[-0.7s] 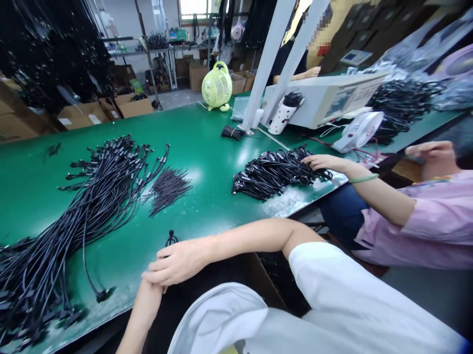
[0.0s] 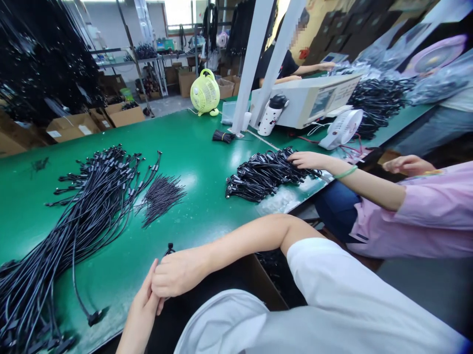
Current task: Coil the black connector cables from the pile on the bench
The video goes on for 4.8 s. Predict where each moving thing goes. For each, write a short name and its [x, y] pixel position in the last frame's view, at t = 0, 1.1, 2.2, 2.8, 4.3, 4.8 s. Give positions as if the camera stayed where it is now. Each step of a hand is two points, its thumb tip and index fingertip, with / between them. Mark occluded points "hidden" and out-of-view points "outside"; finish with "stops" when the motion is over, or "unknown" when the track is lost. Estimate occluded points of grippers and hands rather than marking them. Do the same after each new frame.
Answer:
black connector cable: [169, 256] [158, 270] [159, 256] [254, 180] hidden hidden
black connector cable: hidden hidden hidden [76, 282] [136, 283] [99, 288]
left hand: [167, 280]/[166, 276] [161, 290]/[170, 289] [171, 276]/[149, 245] [95, 306]/[79, 296] [116, 318]/[138, 310] [62, 325]/[81, 297]
right hand: [158, 303]/[165, 287] [155, 263]/[165, 272] [161, 272]/[159, 280] [251, 183]/[254, 181] [155, 250]/[162, 244] [176, 266]/[178, 261]

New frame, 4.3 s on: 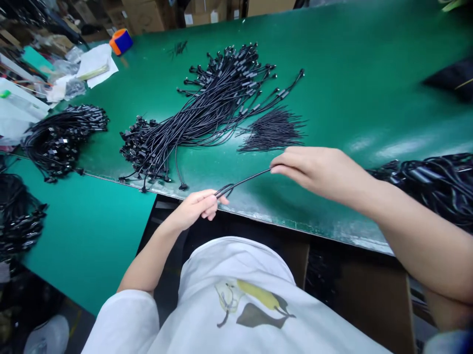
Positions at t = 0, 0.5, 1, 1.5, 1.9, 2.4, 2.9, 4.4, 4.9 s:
black connector cable: [235, 185] [208, 168] [230, 189] [238, 200] [250, 199] [253, 195] [232, 183] [259, 188] [227, 190]
black twist tie: hidden hidden hidden hidden hidden hidden [295, 146] hidden [236, 186]
left hand: [217, 195]/[227, 202] [187, 173]/[196, 165] [227, 189]/[230, 197] [255, 230]/[244, 199] [248, 212]/[248, 214] [244, 202]/[244, 215] [234, 187]/[231, 193] [259, 200]/[239, 207] [233, 191]/[230, 186]
right hand: [269, 172]/[268, 172] [272, 199]/[268, 196] [241, 181]/[242, 181] unknown

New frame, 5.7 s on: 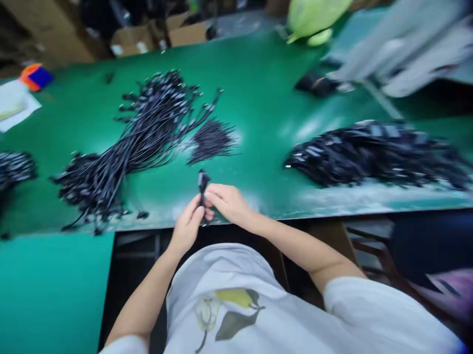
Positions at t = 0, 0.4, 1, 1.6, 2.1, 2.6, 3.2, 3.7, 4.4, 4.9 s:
black connector cable: [202, 193] [203, 194] [368, 144] hidden hidden hidden hidden hidden hidden hidden
black connector cable: hidden hidden hidden [172, 212] [29, 161] [35, 166] [160, 209] [150, 207] [176, 209] [192, 213]
left hand: [201, 207]/[203, 197] [213, 219]/[201, 188] [142, 217]/[139, 205] [154, 275]/[171, 257] [26, 276]/[30, 274] outside [132, 222]/[142, 230] [138, 213]/[148, 203] [177, 218]/[184, 220] [200, 225]/[204, 223]
right hand: [203, 196]/[206, 207] [203, 198]/[198, 195] [352, 147]/[357, 137] [165, 187]/[153, 175] [45, 97]/[71, 101] [138, 99]/[143, 111] [195, 177]/[198, 175] [200, 224]/[204, 225] [183, 195]/[184, 207] [179, 191]/[187, 193]

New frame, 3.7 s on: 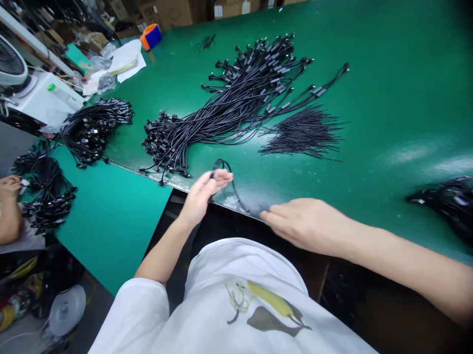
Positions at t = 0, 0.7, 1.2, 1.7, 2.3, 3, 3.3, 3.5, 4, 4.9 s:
black connector cable: [225, 177] [252, 190] [263, 201] [269, 202] [262, 190] [264, 192] [258, 206] [260, 195] [253, 182] [271, 178]
black twist tie: hidden hidden hidden hidden [335, 178] hidden hidden hidden [253, 184] [270, 180]
left hand: [216, 178]/[224, 173] [253, 199]/[250, 204] [263, 217]/[265, 216] [267, 206]/[265, 217] [265, 191]/[266, 194] [253, 202]/[253, 209] [260, 207]/[252, 214] [253, 206]/[255, 210] [244, 202]/[260, 206] [270, 201]/[269, 180]
right hand: [272, 216]/[272, 219] [272, 179]/[260, 192] [271, 173]/[268, 179] [282, 164]/[270, 179] [331, 173]/[333, 174] [255, 210]/[249, 207] [262, 213]/[260, 208] [261, 202]/[262, 207] [254, 182]/[266, 194] [276, 181]/[273, 188]

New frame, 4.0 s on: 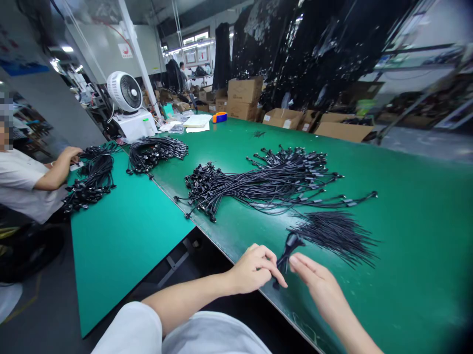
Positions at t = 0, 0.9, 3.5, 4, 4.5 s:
black connector cable: [285, 257] [304, 262] hidden hidden hidden
black twist tie: [285, 259] [304, 264] hidden hidden hidden
left hand: [271, 274]/[288, 287] [302, 286]/[300, 263] [216, 206]/[216, 197] [229, 180]/[234, 177] [264, 193]/[260, 191]
right hand: [287, 258]/[295, 276] [312, 267]/[305, 274] unknown

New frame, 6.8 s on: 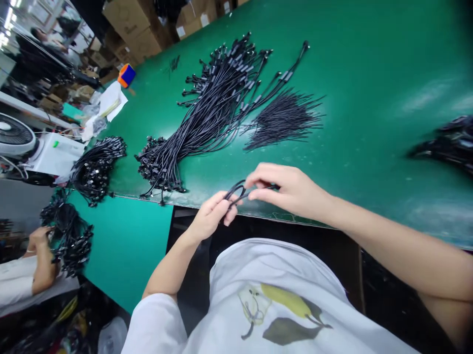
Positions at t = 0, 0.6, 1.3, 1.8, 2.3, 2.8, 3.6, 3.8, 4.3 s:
black connector cable: [238, 193] [244, 205] [251, 220] [259, 194] [245, 186] [247, 186] [252, 208] [256, 212] [242, 190]
black twist tie: hidden hidden hidden hidden [299, 139] [237, 193] stops
left hand: [230, 200]/[239, 203] [269, 231]/[251, 225] [249, 208]/[260, 221] [259, 202]/[260, 214] [247, 189]/[253, 194] [246, 194]/[255, 192] [256, 219]/[248, 215] [254, 221]/[259, 217] [239, 199]/[245, 196]
right hand: [246, 193]/[246, 188] [247, 190]/[237, 192] [248, 174]/[243, 184] [270, 157]/[264, 166] [296, 141]/[297, 144] [253, 204]/[246, 204] [264, 214]/[254, 209] [266, 213]/[265, 213] [241, 192]/[251, 200]

